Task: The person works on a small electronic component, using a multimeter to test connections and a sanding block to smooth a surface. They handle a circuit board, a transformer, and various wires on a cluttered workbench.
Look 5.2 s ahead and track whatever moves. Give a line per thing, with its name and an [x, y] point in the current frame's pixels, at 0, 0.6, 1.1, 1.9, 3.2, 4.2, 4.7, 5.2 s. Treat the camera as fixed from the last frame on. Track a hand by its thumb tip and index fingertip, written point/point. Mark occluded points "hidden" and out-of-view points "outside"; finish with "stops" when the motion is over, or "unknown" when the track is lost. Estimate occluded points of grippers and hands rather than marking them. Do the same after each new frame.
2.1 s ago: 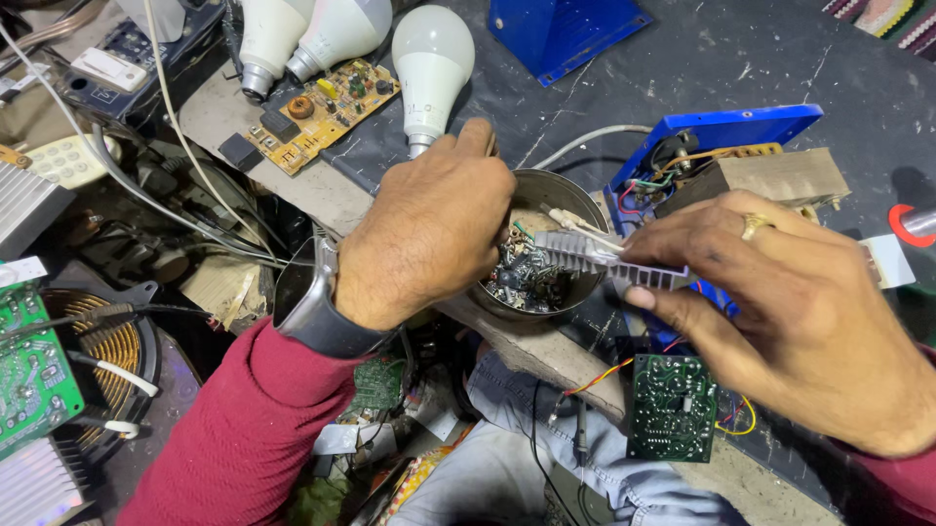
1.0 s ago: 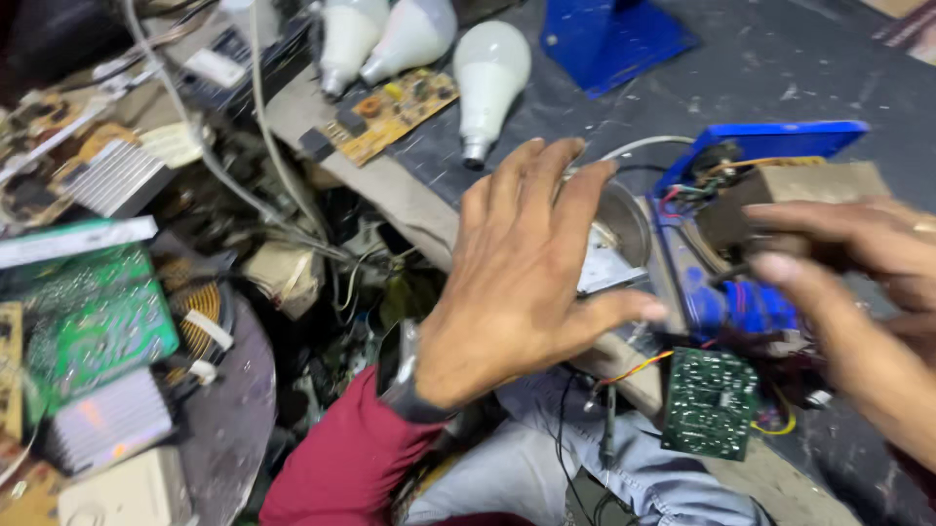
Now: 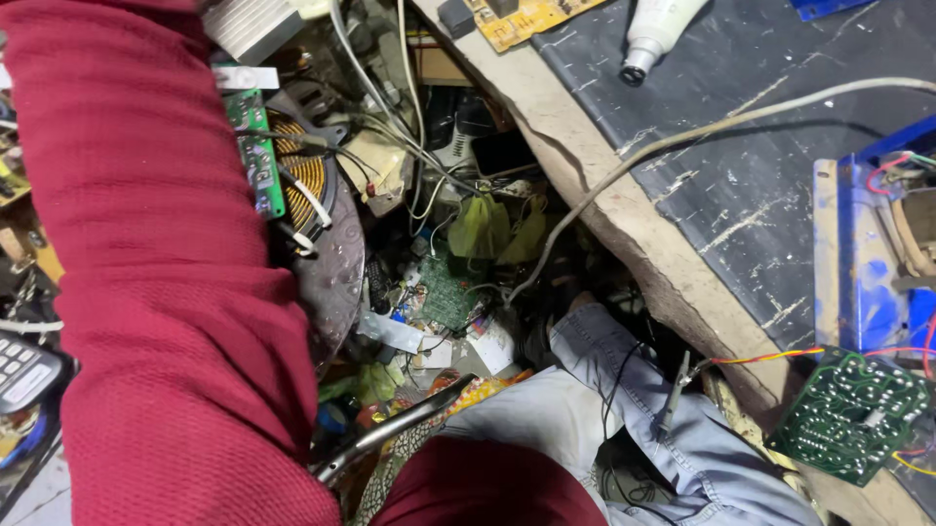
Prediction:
right hand: [700, 284]/[696, 257] outside outside outside outside outside outside outside

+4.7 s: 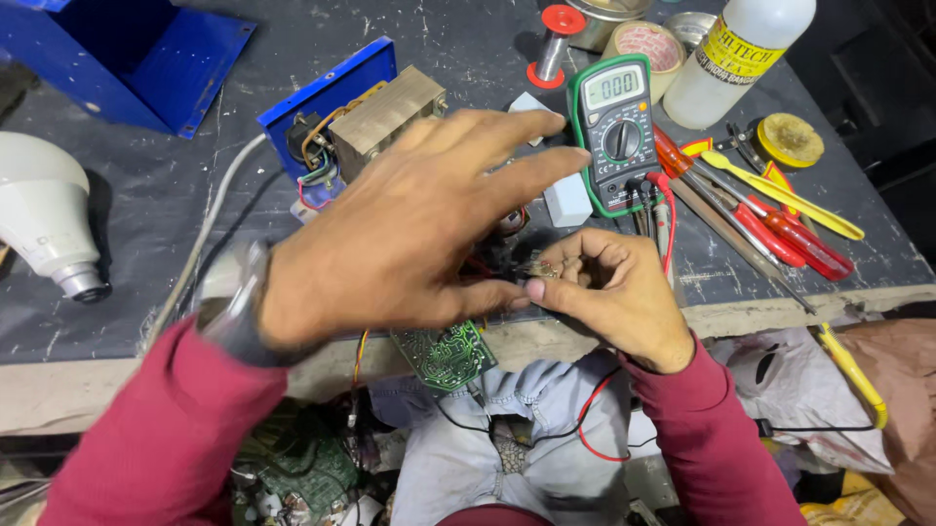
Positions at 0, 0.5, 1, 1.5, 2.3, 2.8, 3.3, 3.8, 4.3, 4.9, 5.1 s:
small sandpaper strip: [551, 245] [560, 259] [571, 274] [501, 274] [511, 279] [511, 279] [500, 277] stops
open relay with white and purple coil: [543, 273] [529, 295] [521, 301] stops
left hand: [497, 294]/[555, 161] [522, 366]/[530, 307] [467, 307]/[524, 302] [457, 309]/[507, 271] [466, 306]/[517, 266] [466, 305]/[516, 266] stops
right hand: [535, 289]/[543, 276] [536, 306]/[542, 284] [597, 282]/[580, 264] [534, 273]/[530, 268] [534, 286]/[526, 275] [536, 285]/[522, 272] [529, 289]/[510, 269] [522, 280]/[507, 272] [519, 278]/[498, 271] [517, 283]/[505, 274] [524, 286]/[499, 275]

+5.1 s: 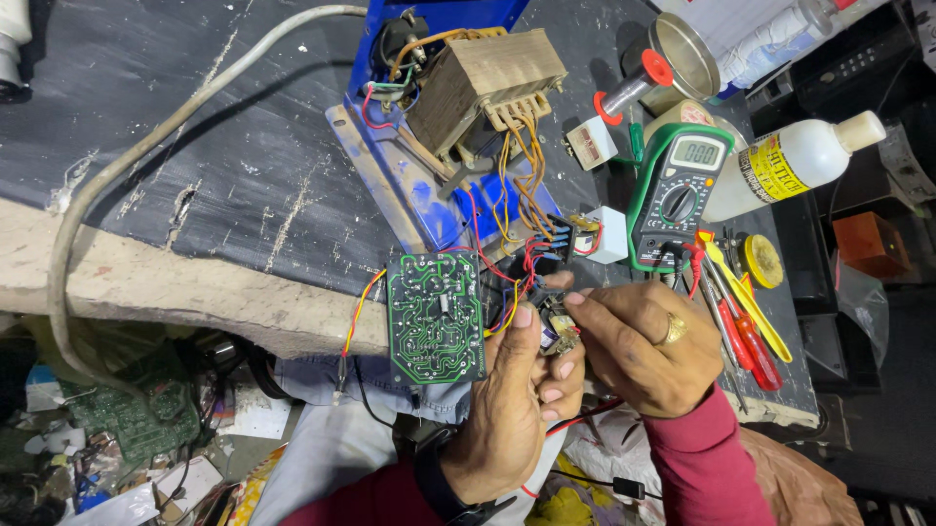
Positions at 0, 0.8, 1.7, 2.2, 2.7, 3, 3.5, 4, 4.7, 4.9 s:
left hand: [513, 309]/[566, 286] [511, 313]/[569, 294] [511, 313]/[559, 290] [510, 315]/[566, 297] [508, 313]/[566, 295] [508, 314]/[563, 291] [508, 314]/[566, 293] [509, 312]/[569, 293] [509, 314]/[565, 302] [506, 313]/[559, 305]
right hand: [579, 315]/[577, 296] [573, 306]/[580, 300] [574, 313]/[572, 295] [569, 337]/[570, 312] [572, 347]/[568, 312] [583, 335]/[571, 308] [599, 327]/[589, 303] [572, 333]/[582, 314] [570, 328]/[567, 303] [566, 325]/[565, 300]

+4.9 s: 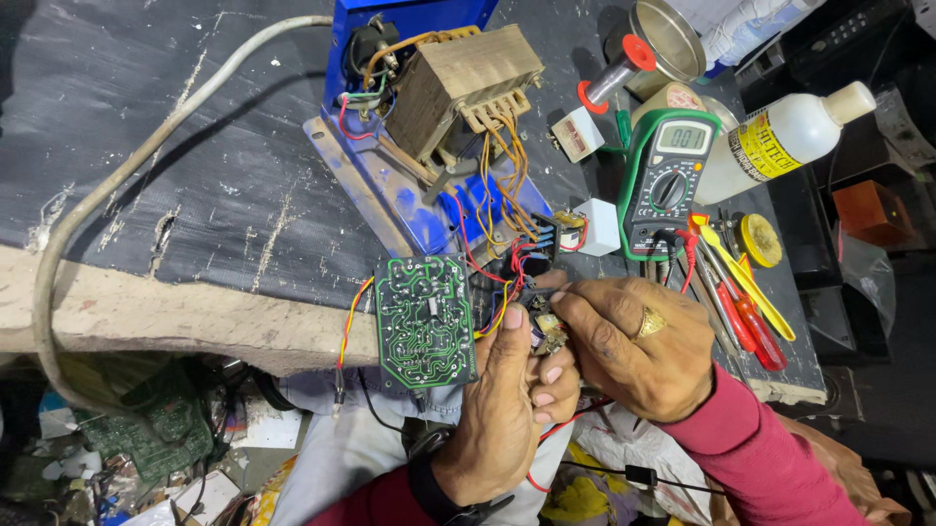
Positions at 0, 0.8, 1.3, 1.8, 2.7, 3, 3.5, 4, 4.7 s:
small sandpaper strip: [546, 294] [543, 300] [547, 302] [548, 302] [545, 305] [557, 311] stops
left hand: [505, 310]/[558, 298] [507, 310]/[561, 298] [508, 314]/[560, 321] [508, 313]/[561, 319] [512, 316]/[557, 292] [507, 320]/[560, 286] [512, 316]/[562, 290] [512, 312]/[566, 288] [513, 316]/[568, 302]
right hand: [566, 318]/[562, 293] [560, 327]/[562, 300] [562, 328]/[564, 304] [567, 323]/[568, 300] [568, 346]/[561, 303] [566, 320]/[585, 308] [574, 325]/[586, 308] [570, 324]/[579, 301] [588, 314]/[580, 302]

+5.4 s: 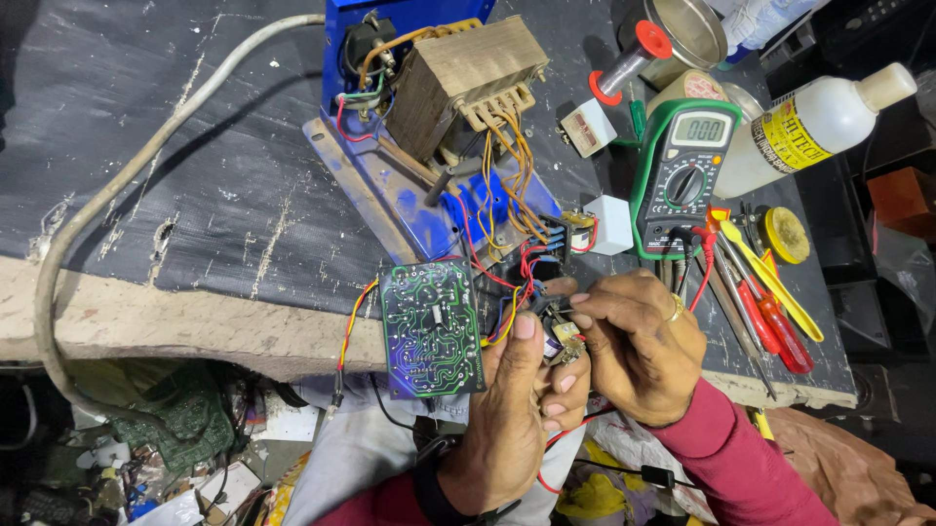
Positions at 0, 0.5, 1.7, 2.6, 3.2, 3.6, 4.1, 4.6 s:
open relay with white and purple coil: [562, 339] [566, 337] [572, 314] [577, 317] [558, 331] [571, 328] [587, 328] [573, 330]
flat metal file: [730, 310] [730, 310] [730, 310] [730, 310] [730, 310] [730, 310] [730, 310] [686, 342]
left hand: [516, 315]/[574, 292] [522, 315]/[572, 292] [538, 302]/[571, 286] [545, 308]/[573, 289] [522, 321]/[566, 343] [550, 323]/[580, 280] [566, 328]/[604, 293] [549, 335]/[586, 309]
right hand: [575, 306]/[588, 298] [582, 309]/[599, 305] [577, 303]/[584, 277] [583, 306]/[592, 283] [770, 329]/[784, 325] [789, 335]/[787, 323] [816, 402]/[825, 411] [686, 367]/[731, 329]

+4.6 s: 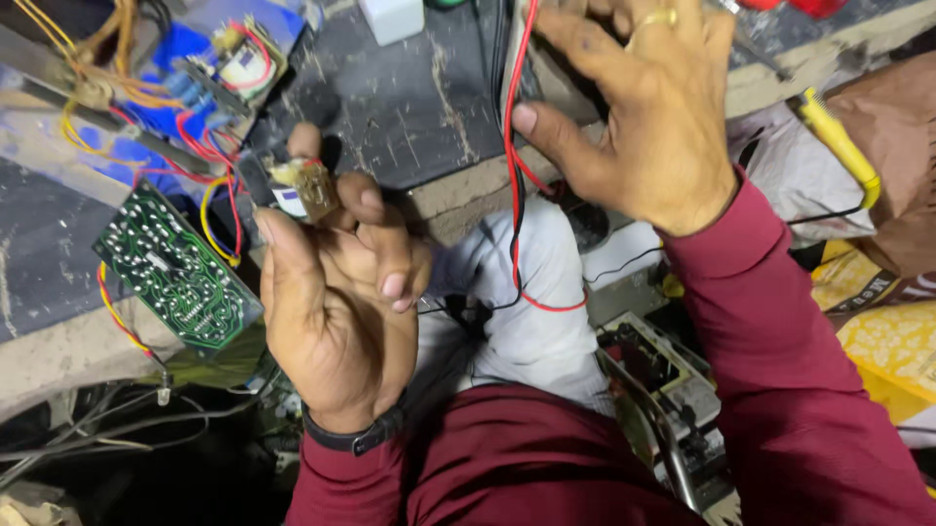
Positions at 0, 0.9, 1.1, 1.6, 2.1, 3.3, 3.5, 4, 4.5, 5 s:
open relay with white and purple coil: [300, 191] [272, 198] [272, 209] [272, 224] [269, 217] [269, 218] [265, 218] [259, 223] [261, 211] [288, 209]
flat metal file: [570, 80] outside outside outside outside [596, 17] [579, 34] [567, 0] outside [390, 107]
left hand: [252, 222]/[311, 153] [248, 223]/[275, 149] [239, 230]/[251, 152] [238, 245]/[263, 178] [233, 240]/[253, 159] [227, 240]/[254, 140] [222, 242]/[253, 145] [215, 248]/[241, 149] [223, 235]/[237, 140] [243, 240]/[274, 149]
right hand: [538, 126]/[552, 34] outside outside outside outside [584, 72]/outside [562, 76]/outside [568, 35]/[605, 8] outside [273, 236]/[248, 218]

